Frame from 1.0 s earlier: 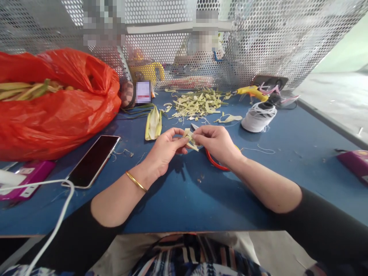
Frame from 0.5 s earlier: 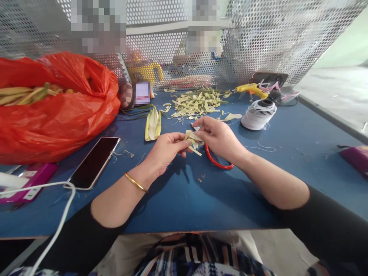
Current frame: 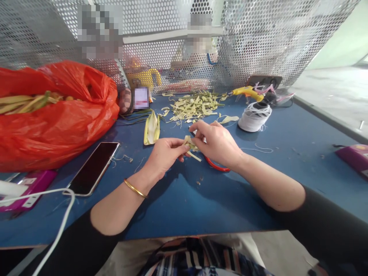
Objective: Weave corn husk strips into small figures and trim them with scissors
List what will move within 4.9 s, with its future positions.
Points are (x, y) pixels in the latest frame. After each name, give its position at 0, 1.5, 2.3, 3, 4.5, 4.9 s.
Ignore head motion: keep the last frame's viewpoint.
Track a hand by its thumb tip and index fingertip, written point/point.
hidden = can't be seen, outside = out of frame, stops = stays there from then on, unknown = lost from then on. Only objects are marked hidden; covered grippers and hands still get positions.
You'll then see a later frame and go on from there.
woven corn husk figure: (190, 145) (207, 157) (196, 123) (191, 117) (179, 105) (180, 110)
left hand: (198, 146)/(194, 148) (212, 163)/(203, 169) (208, 129)/(196, 139) (203, 121)/(196, 131) (183, 107)/(185, 107) (186, 109)/(184, 109)
right hand: (196, 139)/(190, 133) (195, 128)/(202, 137) (192, 92)/(196, 103) unknown

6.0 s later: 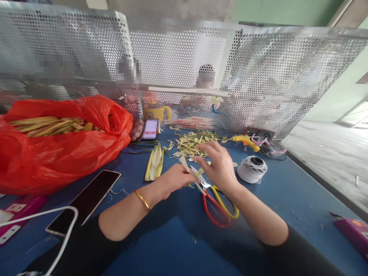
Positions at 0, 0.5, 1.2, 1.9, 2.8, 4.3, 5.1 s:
woven corn husk figure: (195, 175) (199, 180) (191, 164) (194, 169) (187, 155) (190, 159) (190, 161)
left hand: (200, 181)/(194, 183) (208, 190)/(198, 196) (200, 162)/(200, 168) (201, 168)/(198, 176) (199, 157)/(198, 158) (194, 153)/(189, 166) (201, 173)/(195, 183)
right hand: (195, 157)/(197, 152) (193, 157)/(200, 166) (206, 145)/(206, 152) (197, 154)/(199, 163) (191, 165)/(191, 173) (197, 152)/(199, 164) (191, 161)/(192, 167)

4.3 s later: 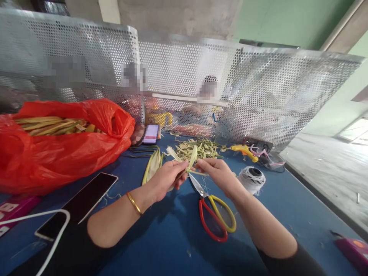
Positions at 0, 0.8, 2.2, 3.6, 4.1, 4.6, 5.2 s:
woven corn husk figure: (189, 166) (188, 168) (186, 160) (187, 158) (193, 160) (188, 165) (191, 170)
left hand: (193, 161)/(188, 174) (199, 181)/(193, 192) (193, 165)/(190, 161) (189, 172)/(189, 157) (185, 155)/(198, 159) (197, 165)/(196, 165) (191, 164)/(198, 173)
right hand: (196, 160)/(197, 172) (190, 169)/(191, 175) (185, 173)/(189, 179) (195, 158)/(196, 165) (198, 165)/(199, 172) (194, 169)/(194, 177) (194, 159)/(197, 169)

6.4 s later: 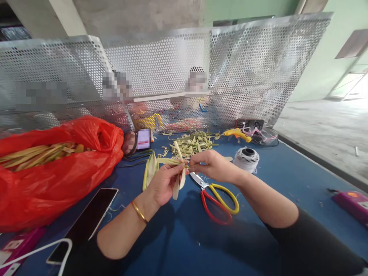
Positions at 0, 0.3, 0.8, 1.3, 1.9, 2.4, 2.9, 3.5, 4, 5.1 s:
woven corn husk figure: (183, 163) (181, 162) (179, 161) (180, 166) (184, 171) (179, 165) (178, 160) (183, 162) (176, 156) (183, 164)
left hand: (189, 163)/(185, 163) (186, 161)/(181, 160) (180, 156)/(184, 158) (184, 165)/(184, 167) (188, 170)/(190, 180) (181, 163)/(182, 165) (185, 162)/(185, 162) (185, 163)/(186, 160) (177, 158)/(175, 158) (190, 164)/(187, 169)
right hand: (189, 168)/(193, 175) (186, 164)/(186, 165) (189, 156)/(193, 167) (189, 164)/(199, 172) (186, 164)/(187, 168) (185, 163)/(184, 168) (174, 179)/(176, 183) (184, 161)/(189, 165) (183, 165)/(176, 167) (187, 158)/(191, 167)

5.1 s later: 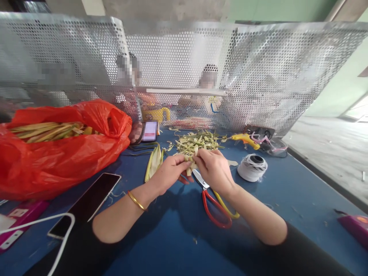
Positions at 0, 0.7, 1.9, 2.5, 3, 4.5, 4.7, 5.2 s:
woven corn husk figure: (191, 161) (186, 157) (187, 157) (187, 157) (189, 159) (195, 170) (190, 163) (186, 158)
left hand: (199, 162)/(194, 167) (190, 157)/(188, 160) (196, 158)/(191, 161) (194, 156)/(189, 161) (191, 163)/(192, 166) (203, 172)/(195, 182) (199, 165)/(194, 170) (195, 161)/(190, 167)
right hand: (195, 156)/(198, 165) (196, 157)/(193, 160) (192, 157)/(191, 162) (191, 157)/(191, 163) (192, 161)/(195, 170) (192, 157)/(195, 164) (194, 156)/(198, 165) (194, 158)/(191, 161)

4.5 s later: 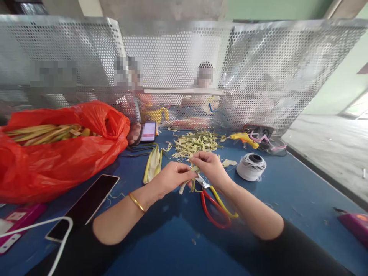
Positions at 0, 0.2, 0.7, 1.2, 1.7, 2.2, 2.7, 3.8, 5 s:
woven corn husk figure: (193, 171) (187, 163) (184, 158) (183, 160) (184, 159) (181, 160) (180, 158) (186, 159) (184, 158)
left hand: (201, 173)/(193, 183) (197, 165)/(192, 171) (192, 162)/(188, 167) (195, 164)/(188, 166) (196, 164)/(188, 167) (193, 158)/(186, 163) (186, 151)/(183, 160) (190, 155)/(186, 163) (192, 159)/(190, 161)
right hand: (190, 158)/(193, 164) (192, 156)/(196, 166) (192, 158)/(189, 161) (182, 176)/(179, 174) (183, 177)/(180, 175) (176, 196)/(175, 193) (185, 163)/(191, 173) (193, 158)/(196, 167) (188, 161)/(191, 170)

